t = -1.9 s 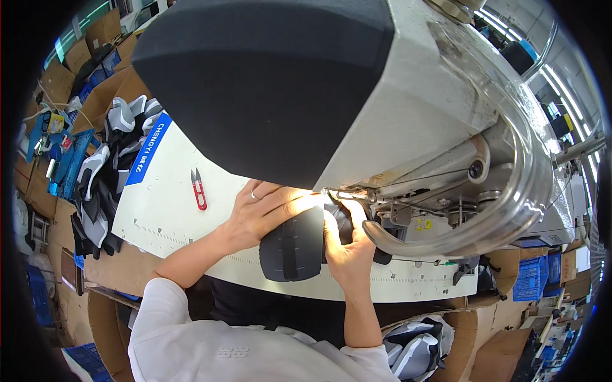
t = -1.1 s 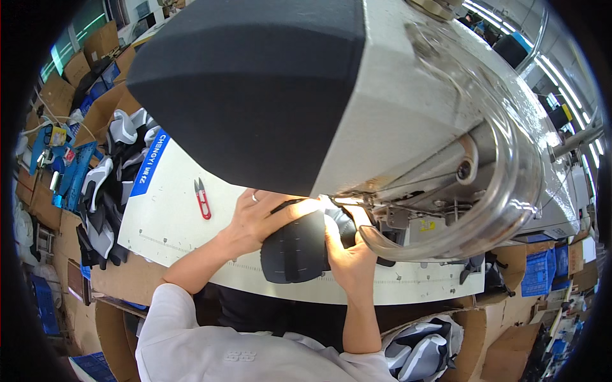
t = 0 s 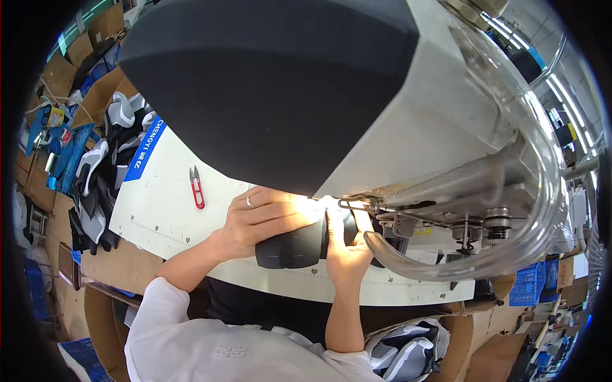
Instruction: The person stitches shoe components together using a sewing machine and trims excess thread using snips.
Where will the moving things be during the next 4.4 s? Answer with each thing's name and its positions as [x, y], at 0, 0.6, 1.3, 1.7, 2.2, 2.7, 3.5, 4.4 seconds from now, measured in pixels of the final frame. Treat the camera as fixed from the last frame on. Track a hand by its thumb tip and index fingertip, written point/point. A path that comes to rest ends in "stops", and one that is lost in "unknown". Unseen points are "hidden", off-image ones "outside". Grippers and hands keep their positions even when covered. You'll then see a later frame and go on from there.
black and grey shoe upper: [295, 243] [306, 236] [307, 216] [319, 214] [322, 210] [326, 204] [318, 201] [319, 201]
left hand: [297, 233]/[309, 217] [286, 234]/[303, 221] [281, 215]/[296, 204] [291, 214]/[307, 209] [287, 205]/[303, 205] [288, 206]/[303, 207] [292, 201]/[305, 201] [293, 199]/[307, 199]
right hand: [331, 215]/[339, 204] [331, 212]/[341, 202] [334, 212]/[341, 202] [338, 208]/[339, 199] [338, 210]/[341, 203] [332, 219]/[346, 215] [327, 213]/[333, 206] [333, 215]/[344, 204]

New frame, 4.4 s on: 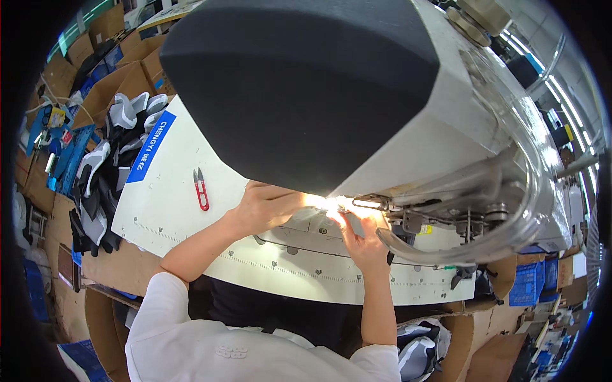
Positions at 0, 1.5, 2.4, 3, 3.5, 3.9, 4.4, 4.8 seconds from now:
black and grey shoe upper: [323, 203] [230, 243] [292, 253] [291, 250] [292, 249] [292, 244] [297, 238] [301, 234]
left hand: [298, 201]/[312, 201] [152, 237]/[171, 209] [299, 219]/[294, 218] [299, 211]/[297, 207] [300, 208]/[297, 201] [296, 207]/[276, 180] [280, 306]/[304, 291] [284, 293]/[310, 284]
right hand: [337, 217]/[347, 206] [300, 229]/[301, 219] [339, 228]/[349, 219] [338, 223]/[337, 214] [340, 222]/[340, 211] [343, 231]/[348, 219] [346, 247]/[340, 238] [346, 240]/[336, 229]

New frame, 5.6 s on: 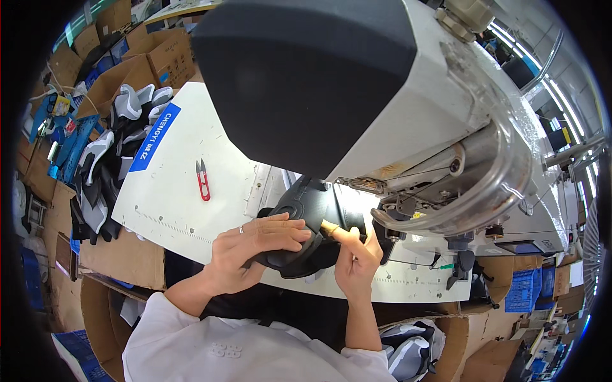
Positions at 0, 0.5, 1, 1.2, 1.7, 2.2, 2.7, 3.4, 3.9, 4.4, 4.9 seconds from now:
black and grey shoe upper: [306, 224] [313, 223] [318, 229] [316, 229] [317, 229] [323, 227] [324, 226] [286, 248] [266, 265] [304, 190] [306, 200]
left hand: [263, 257]/[297, 244] [271, 252]/[304, 247] [271, 239]/[304, 233] [270, 241]/[303, 229] [272, 238]/[306, 229] [271, 217]/[303, 212] [274, 210]/[304, 201] [247, 209]/[258, 201] [235, 240]/[246, 224] [271, 186]/[286, 174] [294, 219]/[315, 217]
right hand: [345, 236]/[335, 230] [355, 227]/[334, 224] [360, 222]/[347, 216] [359, 226]/[343, 218] [364, 221]/[355, 213] [366, 219]/[367, 218] [359, 213]/[363, 207] [310, 254]/[324, 220] [291, 267]/[295, 230] [360, 202]/[364, 196] [348, 187]/[353, 178]

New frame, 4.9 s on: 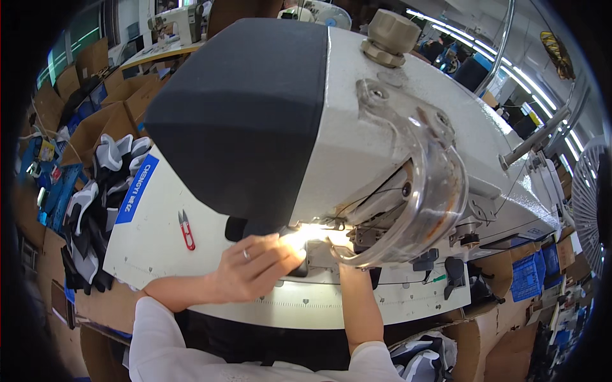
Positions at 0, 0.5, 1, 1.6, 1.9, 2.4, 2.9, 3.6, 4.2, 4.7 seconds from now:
black and grey shoe upper: [287, 239] [290, 237] [287, 236] [290, 237] [282, 233] [210, 194] [246, 280] [280, 289] [289, 295] [270, 303]
left hand: [276, 259]/[294, 254] [275, 257]/[293, 257] [270, 257]/[287, 259] [271, 244]/[287, 244] [262, 232]/[274, 226] [173, 161]/[179, 151] [246, 238]/[242, 215] [265, 253]/[258, 231] [278, 254]/[275, 244] [264, 264]/[261, 251]
right hand: [328, 220]/[331, 211] [326, 224]/[327, 216] [328, 230]/[321, 220] [338, 231]/[334, 218] [347, 223]/[352, 221] [229, 231]/[229, 222] [277, 266]/[274, 259] [308, 303]/[295, 300] [311, 288]/[293, 276] [292, 285]/[298, 279]

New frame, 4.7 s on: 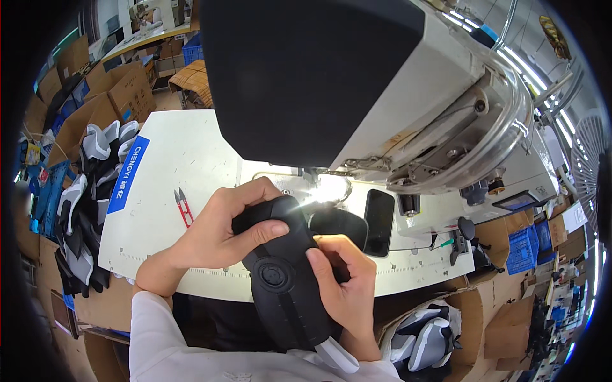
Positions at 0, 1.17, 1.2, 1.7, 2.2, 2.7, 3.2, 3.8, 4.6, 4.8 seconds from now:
black and grey shoe upper: [292, 275] [277, 252] [277, 253] [275, 248] [295, 244] [292, 244] [286, 262] [281, 264] [273, 268] [267, 268]
red thread snips: [184, 207] [184, 207] [184, 207] [184, 207] [184, 207] [185, 208] [225, 243] [224, 256] [233, 237] [235, 233]
left hand: [285, 230]/[278, 217] [279, 169]/[284, 159] [280, 169]/[285, 158] [279, 171]/[284, 151] [282, 170]/[286, 155] [192, 218]/[187, 205] [231, 248]/[222, 233] [228, 258]/[218, 249] [234, 222]/[229, 217] [240, 230]/[233, 223]
right hand: [312, 253]/[318, 246] [314, 212]/[314, 218] [314, 213]/[313, 218] [316, 213]/[313, 218] [350, 226]/[329, 221] [289, 254]/[296, 235] [284, 265]/[290, 251] [249, 277]/[246, 264] [239, 279]/[235, 269] [231, 285]/[228, 275]

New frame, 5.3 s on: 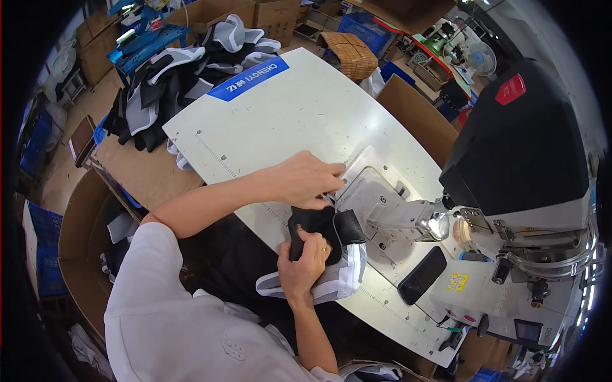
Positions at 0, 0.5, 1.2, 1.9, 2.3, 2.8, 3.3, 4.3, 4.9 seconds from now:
black and grey shoe upper: [327, 246] [353, 234] [273, 236] hidden hidden hidden hidden hidden hidden
red thread snips: [328, 196] [296, 155] [291, 167] [288, 176] stops
black and grey shoe upper: hidden hidden [106, 123] [106, 123] [146, 96] [268, 45] [372, 166] [392, 229] [384, 229]
left hand: [325, 201]/[326, 187] [306, 161]/[303, 148] [244, 183]/[266, 161] [167, 104]/[171, 98] [168, 105]/[165, 93] [260, 12]/outside [407, 97]/[428, 93] [372, 233]/[392, 234] [399, 239]/[419, 224]
right hand: [291, 242]/[299, 234] [356, 261]/[365, 243] [293, 258]/[304, 233] outside outside outside [448, 199]/[445, 200] [428, 254]/[433, 256] [403, 274]/[412, 238]

